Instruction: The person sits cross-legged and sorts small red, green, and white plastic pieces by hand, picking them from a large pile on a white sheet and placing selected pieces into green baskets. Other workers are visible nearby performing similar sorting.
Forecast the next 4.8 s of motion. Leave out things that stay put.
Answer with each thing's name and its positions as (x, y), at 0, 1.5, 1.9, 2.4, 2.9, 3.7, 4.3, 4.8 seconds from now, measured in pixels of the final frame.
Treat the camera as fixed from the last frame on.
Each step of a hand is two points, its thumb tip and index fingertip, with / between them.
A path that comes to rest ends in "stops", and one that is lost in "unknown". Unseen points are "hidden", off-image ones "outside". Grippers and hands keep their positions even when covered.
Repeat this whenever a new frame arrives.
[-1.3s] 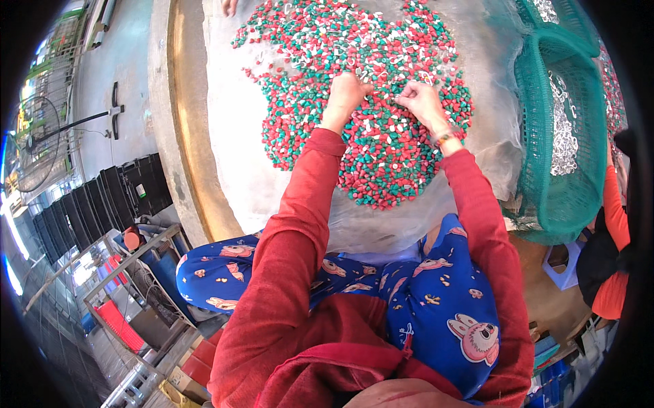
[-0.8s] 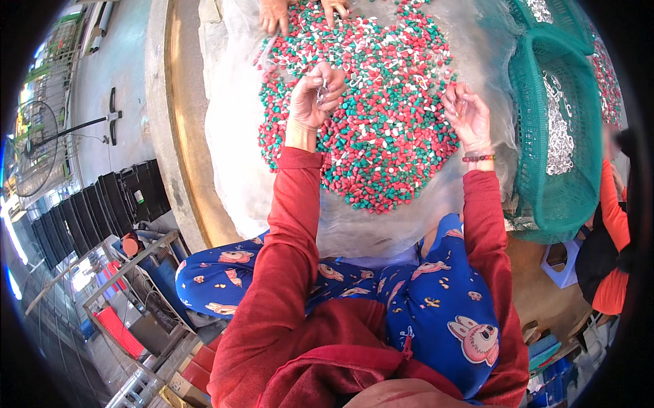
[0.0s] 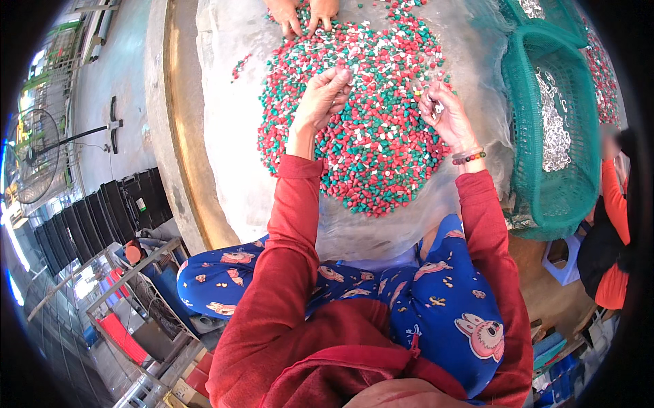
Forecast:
bunch of silver metal hooks: (437, 108) (428, 135) (457, 143) (444, 137) hidden hidden hidden hidden
bunch of silver metal hooks: hidden hidden hidden hidden hidden (442, 128) (466, 132) (478, 133)
left hand: (347, 73)/(351, 83) (379, 84)/(379, 76) (387, 88)/(377, 88) (439, 137)/(437, 122) (379, 65)/(376, 60) (424, 104)/(423, 91) (404, 67)/(403, 62) (406, 71)/(404, 66)
right hand: (432, 92)/(433, 94) (425, 131)/(427, 126) (463, 124)/(458, 135) (450, 113)/(431, 112) (595, 166)/(610, 179) (452, 111)/(434, 104) (473, 112)/(464, 108) (487, 115)/(476, 109)

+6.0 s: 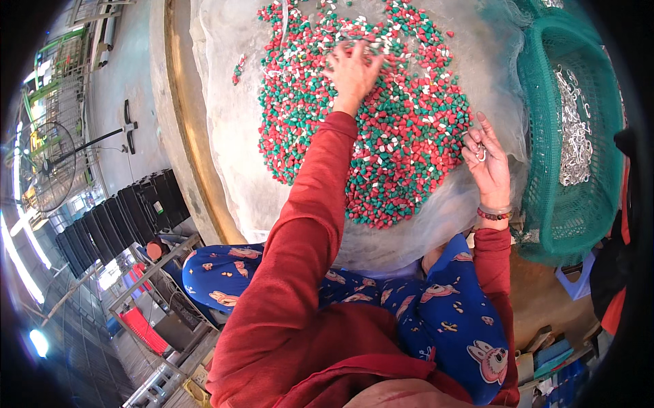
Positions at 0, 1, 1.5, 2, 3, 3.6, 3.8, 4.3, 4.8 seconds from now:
bunch of silver metal hooks: (480, 153) (420, 123) (416, 122) (437, 145) (424, 181) (411, 161) (408, 175) (415, 170) (418, 167)
left hand: (382, 61)/(365, 47) (366, 144)/(367, 126) (357, 147)/(357, 121) (374, 160)/(374, 133) (404, 163)/(403, 152) (397, 159)/(403, 155) (403, 175)/(408, 169) (405, 164)/(404, 150) (407, 159)/(412, 154)
right hand: (485, 133)/(475, 115) (423, 132)/(426, 123) (419, 133)/(421, 116) (430, 125)/(432, 130) (426, 142)/(413, 158) (421, 150)/(419, 152) (418, 160)/(417, 162) (426, 163)/(425, 160) (423, 165)/(422, 165)

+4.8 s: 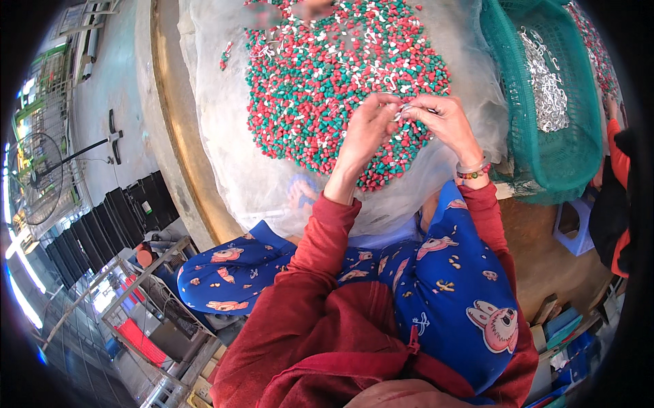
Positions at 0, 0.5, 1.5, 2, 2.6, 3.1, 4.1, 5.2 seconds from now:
bunch of silver metal hooks: (403, 112) (439, 116) (402, 122) (408, 119) (446, 118) (445, 112) (444, 101) (449, 101)
left hand: (392, 104)/(395, 102) (393, 103)/(404, 109) (384, 109)/(381, 104) (384, 112)/(382, 108) (322, 93)/(331, 108) (368, 132)/(360, 130) (384, 89)/(379, 83) (377, 64)/(376, 65)
right hand: (407, 109)/(406, 111) (453, 80)/(442, 83) (409, 120)/(404, 122) (409, 110)/(410, 112) (442, 98)/(431, 93) (394, 81)/(400, 80) (446, 84)/(430, 85) (394, 94)/(394, 93)

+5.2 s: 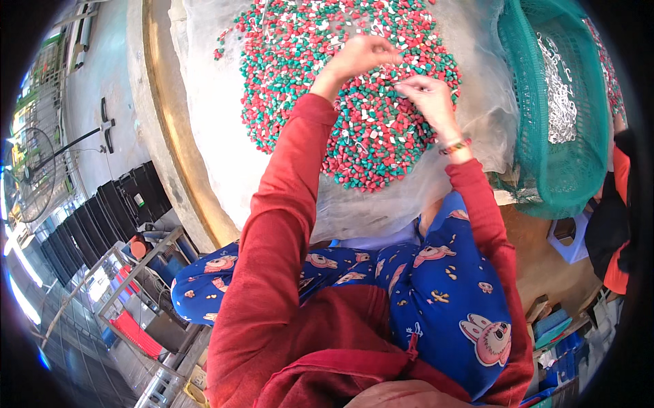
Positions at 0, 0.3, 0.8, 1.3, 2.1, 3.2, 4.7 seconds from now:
bunch of silver metal hooks: (461, 106) (464, 107) (448, 111) hidden hidden (419, 105) (429, 106)
left hand: (385, 56)/(383, 57) (360, 44)/(362, 46) (375, 55)/(370, 51) (318, 88)/(314, 83) (353, 79)/(344, 80) (386, 61)/(385, 58) (389, 107)/(384, 102)
right hand: (400, 89)/(400, 87) (462, 91)/(456, 94) (444, 88)/(431, 89) (381, 77)/(383, 71) (366, 72)/(373, 71) (418, 75)/(396, 81) (413, 96)/(411, 94)

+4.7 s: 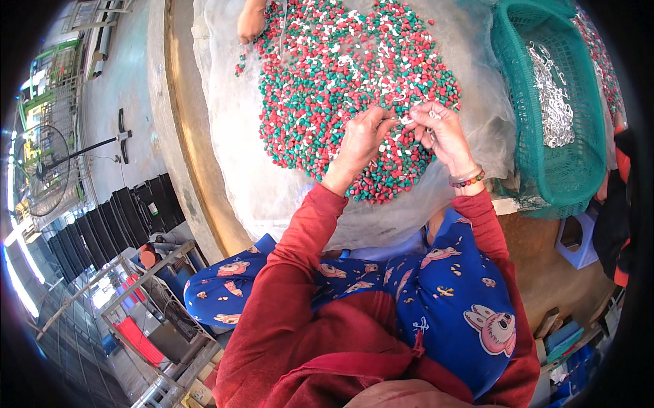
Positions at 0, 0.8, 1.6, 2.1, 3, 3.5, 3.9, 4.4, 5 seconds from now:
bunch of silver metal hooks: (431, 120) hidden hidden (448, 126) (423, 122) (484, 87) hidden hidden hidden
left hand: (395, 123)/(390, 118) (351, 138)/(355, 136) (342, 124)/(340, 133) (376, 166)/(372, 161) (358, 70)/(355, 74) (362, 62)/(355, 47) (346, 69)/(347, 65) (342, 58)/(338, 60) (327, 84)/(321, 85)
right hand: (416, 112)/(414, 111) (400, 93)/(398, 85) (402, 105)/(399, 103) (454, 109)/(433, 100) (425, 99)/(401, 95) (496, 79)/(477, 61) (586, 113)/(604, 117) (385, 52)/(376, 43) (412, 89)/(406, 82)

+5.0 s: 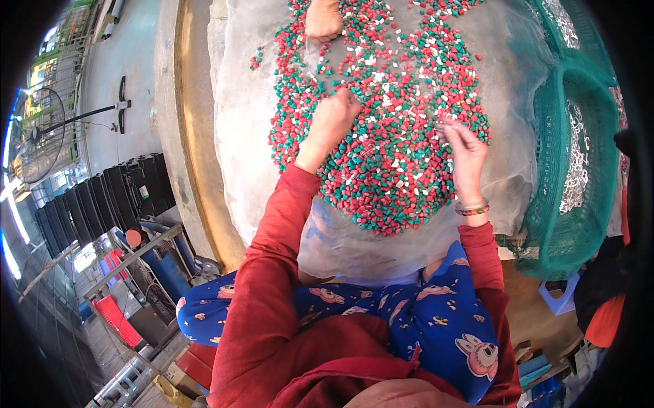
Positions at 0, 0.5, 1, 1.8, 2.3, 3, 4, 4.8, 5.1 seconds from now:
bunch of silver metal hooks: (445, 124) (453, 153) (488, 162) hidden hidden hidden hidden hidden hidden
left hand: (356, 101)/(347, 100) (416, 102)/(416, 92) (387, 85)/(384, 77) (385, 77)/(379, 66) (360, 111)/(364, 112) (456, 193)/(449, 181) (396, 145)/(417, 134) (353, 127)/(376, 117) (356, 43)/(361, 30)
right hand: (446, 131)/(442, 120) (457, 130)/(445, 131) (496, 143)/(491, 143) (605, 203)/(609, 195) (498, 185)/(494, 173) (476, 183)/(453, 174) (598, 222)/(609, 213) (552, 199)/(558, 177) (555, 201)/(554, 183)

